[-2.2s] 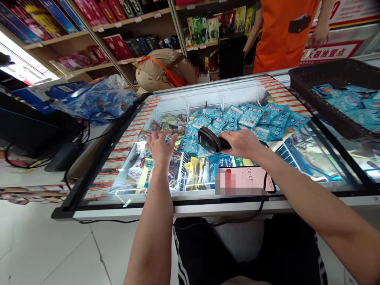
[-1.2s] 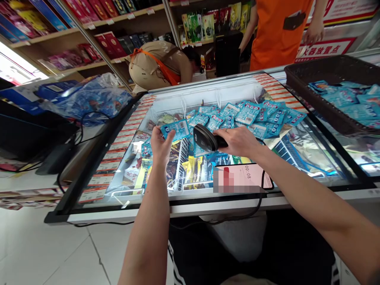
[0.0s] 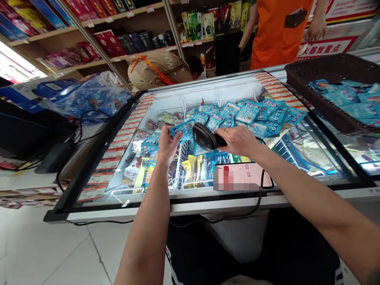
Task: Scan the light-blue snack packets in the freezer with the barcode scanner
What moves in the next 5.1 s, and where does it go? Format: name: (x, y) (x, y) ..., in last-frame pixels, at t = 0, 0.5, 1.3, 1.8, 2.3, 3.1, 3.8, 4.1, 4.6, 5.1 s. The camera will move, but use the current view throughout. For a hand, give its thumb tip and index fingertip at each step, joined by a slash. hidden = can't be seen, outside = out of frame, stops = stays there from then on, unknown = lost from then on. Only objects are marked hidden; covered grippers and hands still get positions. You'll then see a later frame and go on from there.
black handheld barcode scanner: (209, 138) (209, 137) (213, 133) (215, 129) (216, 128) (212, 133) (211, 134) stops
light-blue snack packet: (182, 131) (171, 129) (158, 137) (153, 139) stops
light-blue snack packet: hidden hidden hidden (192, 132) (192, 133) (185, 127) (187, 127) (188, 128) (186, 129) (183, 129)
left hand: (183, 133)/(176, 131) (170, 129)/(161, 126) (170, 137)/(166, 133) (191, 133)/(185, 140) (202, 139)/(192, 137) (182, 129)/(177, 119) (183, 129)/(183, 120) (184, 129)/(185, 120) (182, 129)/(185, 121) (179, 128)/(180, 121)
right hand: (218, 144)/(219, 137) (219, 144)/(218, 136) (221, 140)/(221, 130) (224, 137)/(223, 128) (225, 136)/(225, 127) (221, 141)/(220, 131) (221, 141)/(220, 132) stops

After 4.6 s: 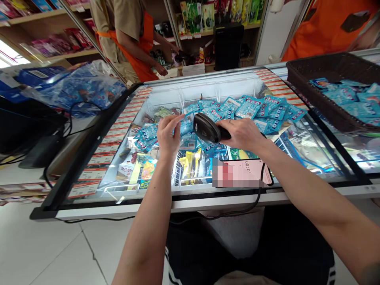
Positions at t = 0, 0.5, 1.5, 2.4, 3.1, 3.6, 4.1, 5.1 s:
black handheld barcode scanner: (210, 129) (209, 131) (213, 128) (213, 127) (212, 129) (211, 130) (211, 130) (217, 125)
light-blue snack packet: (185, 123) (182, 124) (153, 133) hidden hidden hidden hidden hidden
light-blue snack packet: (188, 142) (188, 142) (188, 142) (176, 129) (182, 123) (184, 123) (186, 123) (171, 129)
left hand: (181, 123)/(184, 115) (177, 122)/(179, 114) (179, 129)/(174, 130) (173, 123)/(167, 125) (179, 124)/(173, 122) (181, 124)/(174, 124) (183, 126)/(177, 124) (164, 129)/(151, 120)

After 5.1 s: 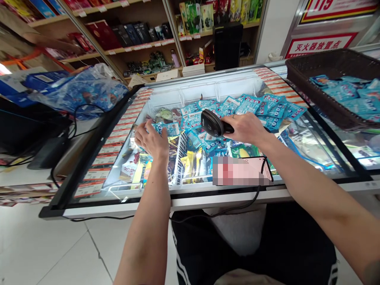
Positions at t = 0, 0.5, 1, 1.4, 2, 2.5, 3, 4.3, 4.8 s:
light-blue snack packet: (193, 121) (193, 121) (193, 121) (198, 117) (193, 116) (194, 117) (190, 115) (159, 131) (159, 131)
left hand: (164, 130)/(152, 121) (182, 123)/(173, 115) (202, 126)/(190, 118) (203, 129)/(192, 119) (189, 120)/(183, 111) (190, 121)/(184, 111) (187, 121)/(180, 110) (195, 127)/(192, 115) (200, 130)/(195, 119)
right hand: (225, 131)/(222, 121) (231, 129)/(228, 119) (231, 129)/(230, 120) (232, 129)/(230, 119) (232, 131)/(229, 121) (231, 132)/(229, 123) stops

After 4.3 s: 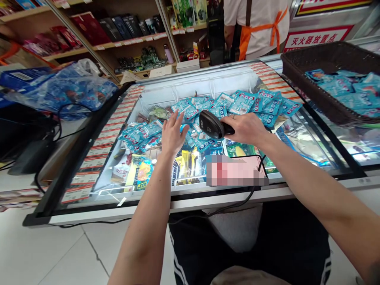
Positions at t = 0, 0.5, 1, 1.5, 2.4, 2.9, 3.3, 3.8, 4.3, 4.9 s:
light-blue snack packet: (189, 115) (187, 118) (182, 116) (180, 116) (183, 118) (153, 127) (146, 131) (142, 134) stops
left hand: (187, 126)/(184, 114) (193, 129)/(188, 118) (178, 120)/(178, 118) (175, 121)/(172, 111) (176, 121)/(175, 112) (146, 128)/(142, 120) (165, 125)/(163, 116) (182, 127)/(178, 121) (184, 128)/(178, 121) (186, 131)/(176, 116)

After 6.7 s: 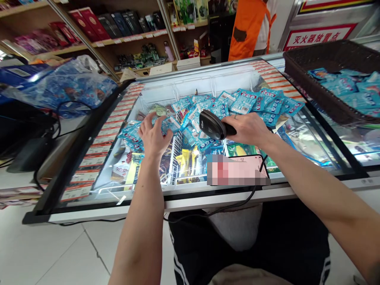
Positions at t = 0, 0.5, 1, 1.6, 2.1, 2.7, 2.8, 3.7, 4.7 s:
black handheld barcode scanner: (216, 125) (217, 123) (216, 125) (216, 126) (215, 127) (215, 127) (215, 127) (216, 124) (221, 117)
light-blue snack packet: (167, 125) (144, 127) (144, 127) (144, 127) (144, 127) (144, 127) (144, 127) (144, 127) hidden
light-blue snack packet: (188, 120) (188, 120) (188, 120) (184, 113) (180, 106) (182, 114) (182, 114) (184, 115) (173, 126)
left hand: (172, 130)/(168, 118) (173, 129)/(177, 122) (173, 116)/(173, 109) (179, 104)/(179, 101) (178, 105)/(174, 99) (181, 113)/(176, 116) (180, 113)/(175, 116) (185, 117)/(178, 112) (172, 125)/(177, 119)
right hand: (227, 133)/(224, 123) (227, 131)/(225, 122) (226, 131)/(225, 122) (225, 131)/(223, 123) (225, 133)/(222, 124) (224, 135)/(223, 124) (225, 135)/(223, 124) (225, 132)/(225, 122) (232, 126)/(231, 116)

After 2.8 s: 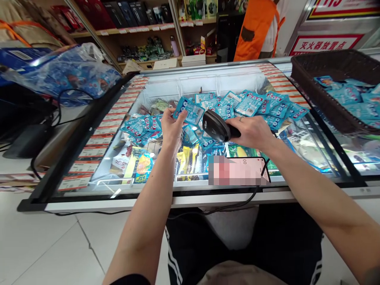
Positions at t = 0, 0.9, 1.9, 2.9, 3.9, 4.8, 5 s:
black handheld barcode scanner: (220, 127) (222, 124) (227, 117) (225, 120) stops
light-blue snack packet: (188, 111) (191, 112) (178, 122) (166, 123) stops
light-blue snack packet: hidden hidden (202, 118) (200, 115) (195, 111) stops
left hand: (186, 110)/(180, 112) (191, 114)/(184, 109) (176, 122)/(182, 116) (202, 122)/(194, 108) (196, 113)/(187, 115) (199, 114)/(190, 116) (198, 114)/(190, 115)
right hand: (229, 135)/(228, 124) (230, 132)/(230, 122) (237, 127)/(236, 116) (235, 129)/(235, 119) stops

